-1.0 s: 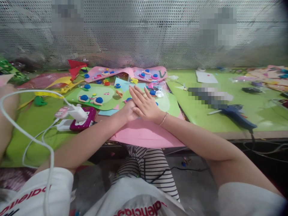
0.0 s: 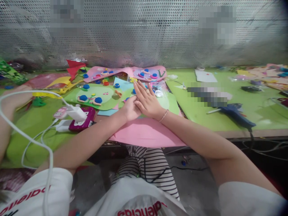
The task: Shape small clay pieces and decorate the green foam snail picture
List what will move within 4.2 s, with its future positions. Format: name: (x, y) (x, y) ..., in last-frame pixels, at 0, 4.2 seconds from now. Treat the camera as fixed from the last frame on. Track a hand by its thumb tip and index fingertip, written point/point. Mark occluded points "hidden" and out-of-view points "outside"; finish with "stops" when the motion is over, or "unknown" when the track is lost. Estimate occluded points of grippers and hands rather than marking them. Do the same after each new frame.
right hand: (134, 102)/(133, 84) (131, 109)/(126, 91)

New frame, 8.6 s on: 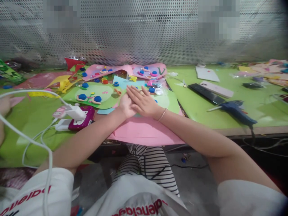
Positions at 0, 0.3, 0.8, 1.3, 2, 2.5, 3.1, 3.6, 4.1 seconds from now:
pale pink clay roll: hidden (141, 95) (139, 94) (139, 96) (138, 97) (141, 95) (138, 96) (134, 94) hidden
left hand: (132, 89)/(142, 89) (140, 94)/(142, 92) (140, 92)/(139, 93) (142, 94)/(139, 96) (141, 90)/(138, 95) (141, 90)/(138, 95) (140, 90)/(138, 94) (134, 90)/(134, 91) (132, 91)/(132, 92)
right hand: (131, 106)/(126, 91) (142, 91)/(138, 83) (139, 100)/(135, 86) (139, 100)/(135, 89) (139, 100)/(134, 91) (137, 101)/(134, 90) (137, 100)/(133, 91) (161, 86)/(164, 82) (162, 87)/(161, 84)

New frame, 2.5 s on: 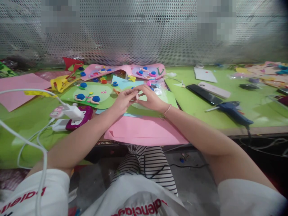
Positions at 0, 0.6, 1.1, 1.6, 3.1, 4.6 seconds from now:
pale pink clay roll: (140, 95) (136, 96) (133, 94) hidden hidden hidden
clear plastic bag of white clay: (158, 91) (158, 91) (158, 91) (157, 90) (143, 91) (139, 93)
left hand: (140, 90)/(137, 95) (139, 89)/(137, 94) (132, 90)/(132, 91) (131, 91)/(130, 92) (143, 94)/(143, 99) (136, 87)/(137, 92)
right hand: (136, 100)/(132, 90) (135, 100)/(132, 91) (160, 87)/(162, 83) (161, 87)/(160, 85) (145, 88)/(149, 87) (142, 89)/(144, 88)

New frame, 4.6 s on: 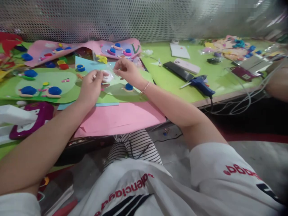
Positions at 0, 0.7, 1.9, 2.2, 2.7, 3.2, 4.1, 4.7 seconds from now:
clear plastic bag of white clay: (108, 76) (105, 77) (108, 81) (107, 81) (109, 82) (106, 81) stops
right hand: (114, 71)/(115, 69) (115, 76)/(113, 76) (118, 80)/(116, 80) (115, 80)/(114, 79) (119, 80)/(117, 82) (117, 80)/(114, 80) (116, 73)/(113, 76) (116, 74)/(114, 75)

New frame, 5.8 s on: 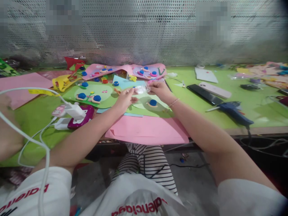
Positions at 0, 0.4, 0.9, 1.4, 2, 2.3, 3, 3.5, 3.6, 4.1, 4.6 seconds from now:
clear plastic bag of white clay: (141, 89) (152, 83) (151, 84) hidden hidden hidden hidden hidden hidden hidden hidden
left hand: (135, 88)/(137, 90) (136, 94)/(135, 92) (139, 92)/(138, 94) (137, 90)/(141, 93) (143, 95)/(140, 93) (142, 94)/(138, 93) (141, 94)/(141, 93) (141, 92)/(140, 95) (141, 91)/(140, 96) (140, 92)/(139, 95) (140, 93)/(139, 93)
right hand: (147, 89)/(147, 88) (158, 84)/(157, 83) (163, 75)/(163, 74) (144, 87)/(146, 87) (142, 87)/(145, 89) (141, 90)/(145, 89) (141, 91)/(140, 90) (137, 96)/(136, 89) (137, 95)/(136, 90) (139, 94)/(138, 89) (139, 95)/(137, 91)

